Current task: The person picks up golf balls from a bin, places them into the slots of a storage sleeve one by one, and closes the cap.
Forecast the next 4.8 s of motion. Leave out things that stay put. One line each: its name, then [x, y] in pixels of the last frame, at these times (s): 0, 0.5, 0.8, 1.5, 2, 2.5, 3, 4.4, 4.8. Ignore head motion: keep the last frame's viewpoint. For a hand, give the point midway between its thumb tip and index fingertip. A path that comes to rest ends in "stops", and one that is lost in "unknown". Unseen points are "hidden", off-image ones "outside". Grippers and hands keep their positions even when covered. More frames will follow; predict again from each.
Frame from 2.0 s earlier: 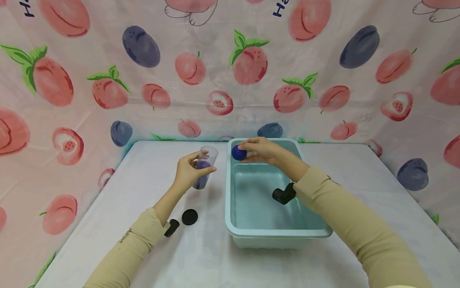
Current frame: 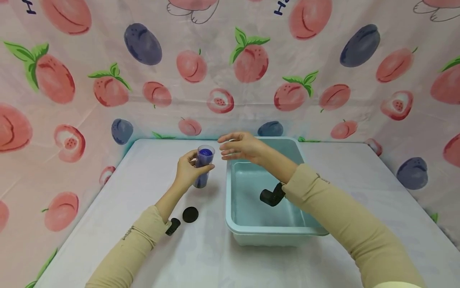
blue golf ball: [206, 155] [198, 156] [190, 157] [177, 162] [173, 165] [170, 167] stops
clear golf ball sleeve: [203, 166] [196, 167] [190, 167] [179, 172] [176, 173] [174, 175] stops
left hand: [211, 158] [204, 159] [197, 158] [183, 164] [182, 166] [178, 168] [178, 170] stops
right hand: [222, 144] [216, 146] [208, 150] [186, 170] [169, 198] [165, 206] [172, 209] [189, 214] [186, 215]

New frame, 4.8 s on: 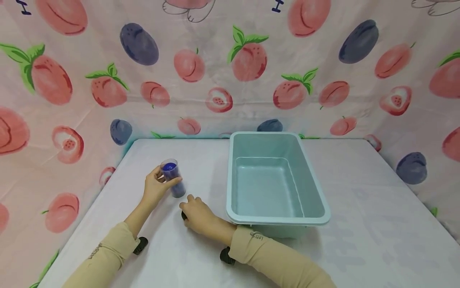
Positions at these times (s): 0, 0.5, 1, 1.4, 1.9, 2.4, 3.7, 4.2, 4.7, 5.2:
blue golf ball: [170, 169] [170, 169] [170, 169] [170, 169] hidden hidden [171, 168] [176, 167] [185, 168] [188, 167]
clear golf ball sleeve: [174, 178] [174, 178] [173, 177] [173, 176] [175, 184] [177, 192] [174, 178] [177, 178] [187, 177] [189, 176]
round black cap: [185, 215] [181, 211] [172, 208] hidden hidden hidden [186, 160] [187, 154] stops
right hand: [186, 215] [184, 211] [176, 208] [170, 203] [153, 195] [154, 172] [186, 161] [182, 154] [185, 158] [188, 159]

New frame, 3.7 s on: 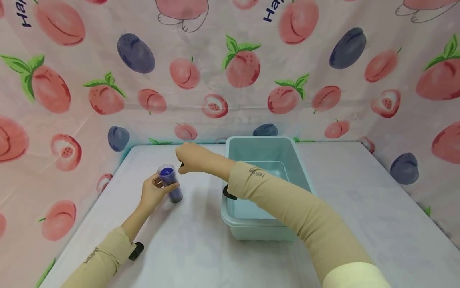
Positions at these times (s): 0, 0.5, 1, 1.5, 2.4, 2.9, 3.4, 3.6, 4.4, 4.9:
blue golf ball: [167, 174] [173, 173] [182, 173] [185, 172] [175, 172] hidden hidden hidden hidden hidden
clear golf ball sleeve: [171, 183] [174, 183] [184, 182] [186, 181] [176, 182] [179, 179] [177, 182] [172, 182] stops
round black cap: [183, 165] [183, 159] [183, 163] [183, 161] [172, 163] [173, 164] [170, 167] [167, 167] [164, 167] [162, 168]
left hand: [176, 178] [181, 177] [190, 175] [192, 174] [183, 173] [184, 172] [182, 175] [178, 175] [175, 177] [174, 178]
right hand: [183, 166] [179, 160] [182, 163] [185, 164] [176, 166] [176, 166] [174, 170] [168, 169] stops

